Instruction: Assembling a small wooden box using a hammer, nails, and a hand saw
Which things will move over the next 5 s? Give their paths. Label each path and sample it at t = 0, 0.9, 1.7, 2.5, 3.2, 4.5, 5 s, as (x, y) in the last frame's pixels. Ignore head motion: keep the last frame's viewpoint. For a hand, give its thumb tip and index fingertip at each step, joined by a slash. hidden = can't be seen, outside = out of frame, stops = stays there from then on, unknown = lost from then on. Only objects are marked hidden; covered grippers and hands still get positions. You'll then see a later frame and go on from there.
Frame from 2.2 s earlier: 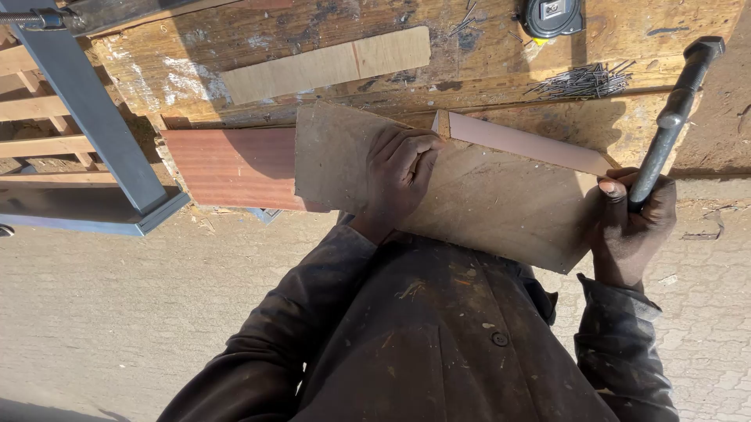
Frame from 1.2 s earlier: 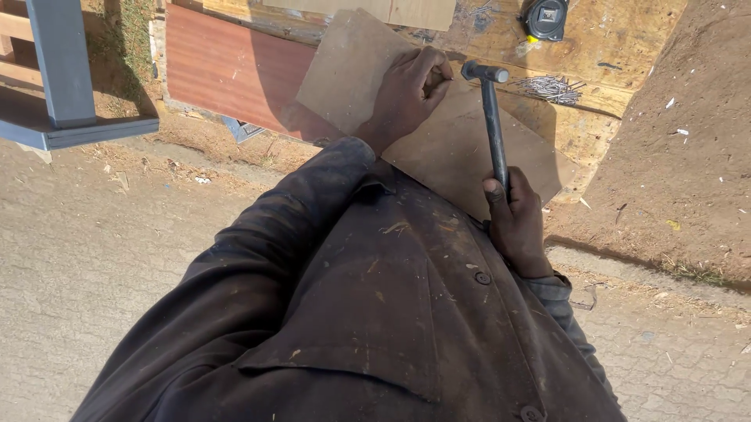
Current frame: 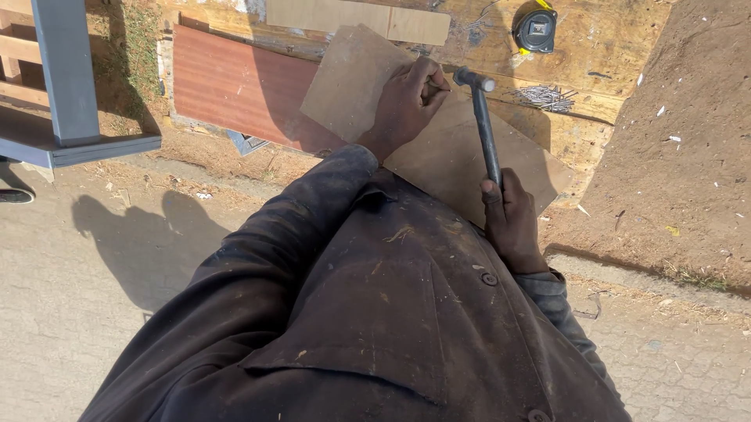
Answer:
metal hammer: (483, 120) (522, 135) (495, 142) (487, 137) (503, 141) (578, 91) (584, 89)
small wooden box with plywood panel: (434, 131) (441, 133) (434, 131) (434, 129) (431, 129) (449, 135) (449, 135)
left hand: (449, 93)/(443, 82) (434, 77)/(440, 59) (428, 73)/(439, 72) (431, 70)/(443, 66) (431, 70)/(441, 59) (479, 44)/(487, 42) (484, 58)/(495, 47)
right hand: (485, 182)/(489, 193) (507, 197)/(500, 198) (495, 192)/(494, 193) (488, 187)/(494, 196) (489, 189)/(494, 191) (531, 145)/(517, 155) (534, 147)/(521, 160)

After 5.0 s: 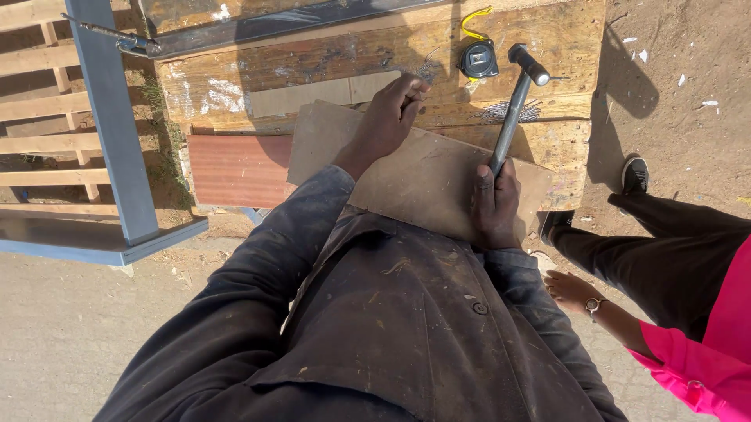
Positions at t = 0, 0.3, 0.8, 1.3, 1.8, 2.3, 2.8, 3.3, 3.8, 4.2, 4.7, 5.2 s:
metal hammer: (516, 103) (507, 100) (507, 99) (507, 101) (499, 103) (460, 159) (436, 190) (435, 189) (440, 188) (437, 194) stops
small nail: hidden (382, 156) (387, 162) (389, 165) (389, 167) (392, 165) (394, 162) (395, 160) (397, 161) (394, 162) (395, 163) hidden
left hand: (421, 100)/(426, 89) (380, 156)/(387, 149) (387, 160)/(391, 155) (390, 163)/(393, 159) (389, 165)/(392, 161) (390, 166)/(387, 153) stops
right hand: (485, 167)/(483, 180) (480, 162)/(478, 176) (481, 163)/(478, 176) (483, 164)/(478, 175) (482, 166)/(479, 177) (475, 215)/(476, 220) (466, 233)/(461, 228) (464, 229)/(463, 228) (469, 232)/(466, 232) (469, 233)/(464, 234) (470, 233)/(465, 231) (461, 230)/(462, 229)

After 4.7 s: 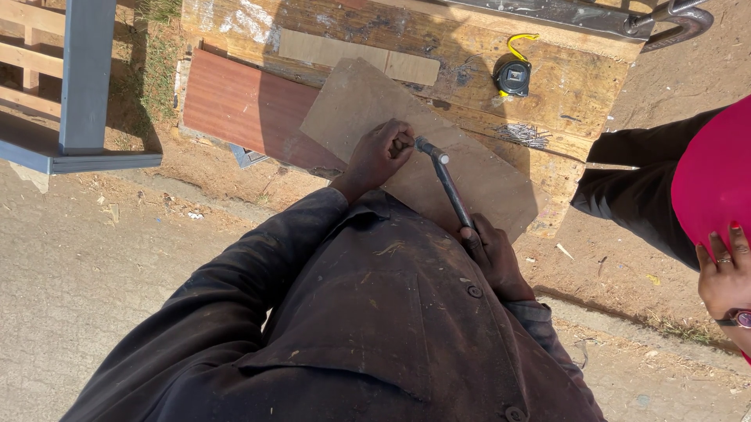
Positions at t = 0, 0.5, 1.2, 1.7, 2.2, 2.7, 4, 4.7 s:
metal hammer: (447, 184) (441, 184) (444, 184) (446, 184) (442, 183) (441, 180) (464, 171) (450, 167)
left hand: (412, 146)/(410, 130) (410, 147)/(412, 131) (412, 145)/(410, 129) (410, 146)/(410, 131) (410, 144)/(411, 130) (410, 144)/(410, 130) (353, 95)/(315, 60) (432, 115)/(419, 107)
right hand: (468, 228)/(460, 227) (460, 224)/(456, 224) (462, 225)/(457, 227) (462, 227)/(457, 229) (459, 227)/(457, 229) (460, 223)/(458, 226) (478, 225)/(470, 233) (473, 211)/(468, 219)

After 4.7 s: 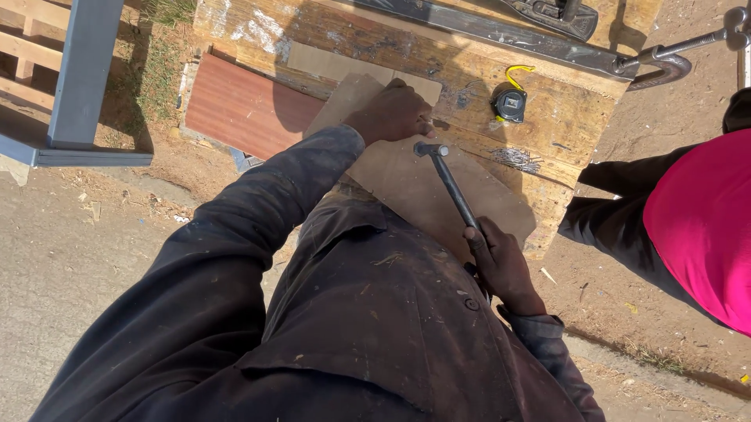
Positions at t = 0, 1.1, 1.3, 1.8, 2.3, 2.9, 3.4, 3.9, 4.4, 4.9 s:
metal hammer: (451, 185) (442, 198) (456, 184) (466, 183) (472, 192) (472, 208) (481, 216) (477, 226) (472, 218) (463, 216)
right hand: (472, 229)/(466, 236) (458, 232)/(460, 235) (474, 229)/(466, 237) (482, 229)/(469, 240) (477, 238)/(469, 246) (478, 246)/(467, 254) (479, 252)/(470, 262) (482, 256)/(468, 266) (473, 247)/(468, 262) (467, 241)/(469, 256)

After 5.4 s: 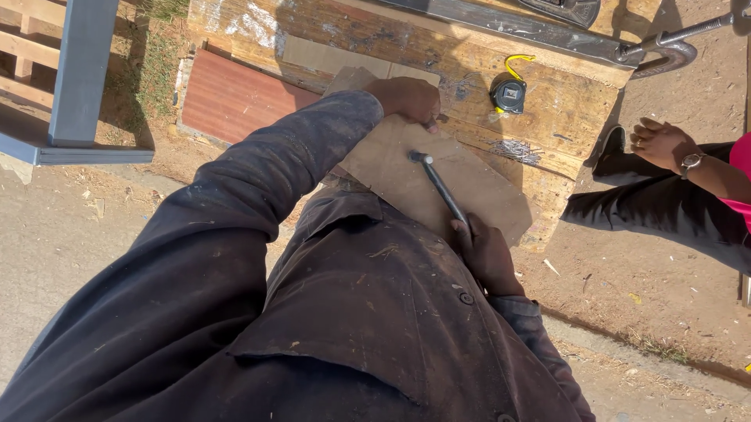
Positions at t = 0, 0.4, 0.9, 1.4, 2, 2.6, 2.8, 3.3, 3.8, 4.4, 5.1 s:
metal hammer: (442, 190) (438, 190) (440, 178) (447, 193) (447, 187) (583, 201) (586, 204) (626, 241) (663, 248) (621, 227) (611, 172)
small wooden box with plywood panel: (420, 163) (422, 163) (420, 161) (423, 162) (424, 161) (429, 177) (429, 177) (429, 177) (429, 177) (417, 175) (428, 194)
left hand: (435, 132)/(426, 125) (433, 133)/(427, 122) (433, 132)/(421, 122) (435, 132)/(434, 119) (436, 129)/(422, 123) (416, 187)/(425, 148) (445, 209)/(461, 167) (472, 280)/(509, 255) (471, 232)/(479, 175) (444, 137)/(433, 96) (416, 163)/(420, 136)
right hand: (453, 218)/(461, 233) (453, 224)/(464, 238) (453, 212)/(468, 235) (459, 230)/(466, 244) (460, 217)/(471, 231) (549, 236)/(531, 255) (548, 239)/(529, 257) (569, 265)/(543, 278) (591, 266)/(566, 280) (566, 248)/(558, 257) (552, 225)/(524, 227)

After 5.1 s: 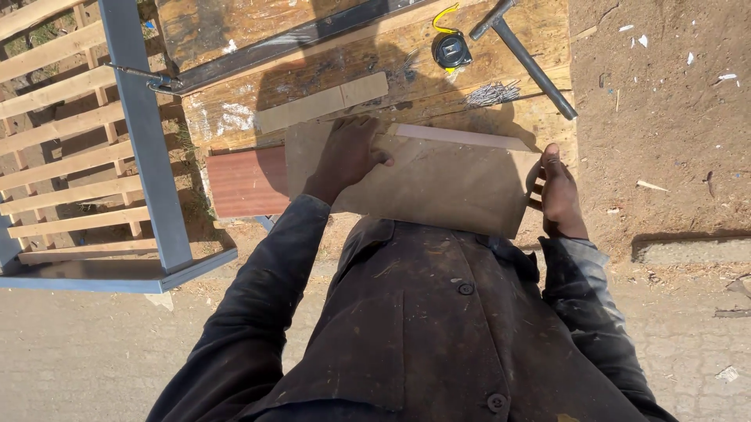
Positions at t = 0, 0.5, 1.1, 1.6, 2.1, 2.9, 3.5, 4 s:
small wooden box with plywood panel: (428, 176) (461, 185) (448, 168) (451, 168) (437, 128) (417, 167) (480, 183) (474, 179)
left hand: (390, 155)/(382, 131) (414, 196)/(398, 198) (386, 199)/(367, 202) (479, 178)/(463, 133) (436, 132)/(408, 125) (369, 154)/(359, 148) (444, 141)/(450, 148) (428, 140)/(442, 151)
right hand: (552, 143)/(535, 159) (554, 191)/(550, 179) (531, 217)/(541, 184) (535, 209)/(537, 185) (535, 193)/(545, 156) (576, 171)/(585, 174) (604, 181)/(623, 188) (536, 92)/(553, 70)

